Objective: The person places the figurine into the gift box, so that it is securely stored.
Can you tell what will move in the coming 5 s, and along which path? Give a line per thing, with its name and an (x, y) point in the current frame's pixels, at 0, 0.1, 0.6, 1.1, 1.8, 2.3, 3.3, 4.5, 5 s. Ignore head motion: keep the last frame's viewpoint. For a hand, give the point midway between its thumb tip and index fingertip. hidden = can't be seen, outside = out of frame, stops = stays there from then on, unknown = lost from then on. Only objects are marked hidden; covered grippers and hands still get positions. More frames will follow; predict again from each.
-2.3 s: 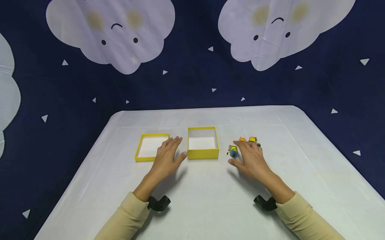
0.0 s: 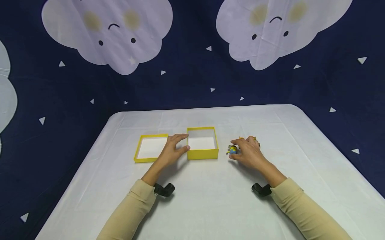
yellow minion figurine in blue overalls: (233, 151) (233, 151) (233, 151) (233, 151) (234, 150) (233, 148) (223, 140) (206, 138) (202, 139)
right hand: (231, 149) (231, 149) (231, 149) (231, 151) (234, 150) (233, 148) (223, 139) (207, 138) (202, 138)

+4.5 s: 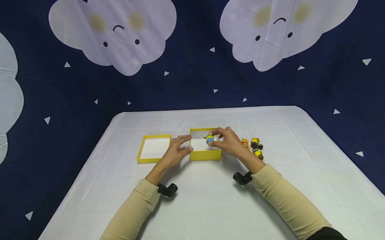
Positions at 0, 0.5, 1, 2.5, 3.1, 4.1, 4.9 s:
yellow minion figurine in blue overalls: (209, 139) (204, 140) (201, 141) (197, 146) stops
right hand: (210, 139) (205, 139) (201, 139) (198, 147) (198, 148) (196, 149) (196, 144)

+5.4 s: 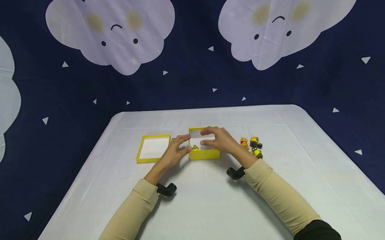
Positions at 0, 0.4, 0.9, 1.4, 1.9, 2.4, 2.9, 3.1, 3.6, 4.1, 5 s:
right hand: (201, 138) (207, 138) (218, 140) (232, 141) (242, 144) (250, 148) (253, 151) (253, 152) (256, 154) (255, 154) (258, 156)

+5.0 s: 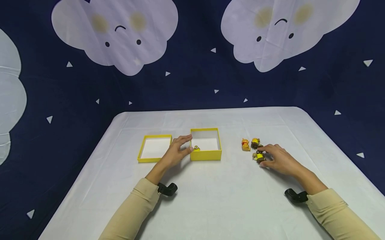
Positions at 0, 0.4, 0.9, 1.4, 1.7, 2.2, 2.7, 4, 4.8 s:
yellow and brown minion figurine with dark goggles: (260, 157) (260, 157) (258, 154) (247, 146) (242, 144) (233, 141) (225, 139) (212, 141) (211, 144)
right hand: (260, 157) (260, 157) (259, 154) (247, 146) (242, 144) (233, 142) (225, 140) (212, 142) (211, 144)

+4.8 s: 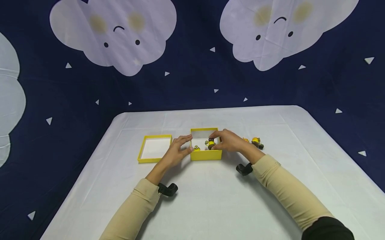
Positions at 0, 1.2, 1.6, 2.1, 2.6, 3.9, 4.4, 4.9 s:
right hand: (211, 144) (211, 147) (212, 148) (211, 149) (211, 147) (225, 134) (236, 132) (244, 135)

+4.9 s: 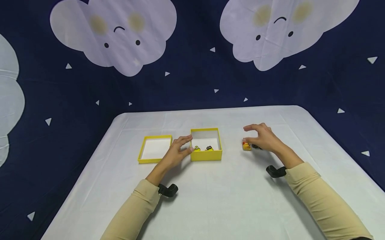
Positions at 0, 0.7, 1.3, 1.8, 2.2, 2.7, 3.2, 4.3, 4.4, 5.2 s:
Winnie the Pooh figurine: (246, 145) (246, 145) (245, 144) (243, 143) (242, 144) (242, 143) (240, 139) (219, 136) (216, 136) (205, 135)
right hand: (244, 135) (248, 140) (249, 144) (244, 143) (243, 143) (243, 143) (241, 140) (219, 136) (217, 136) (205, 135)

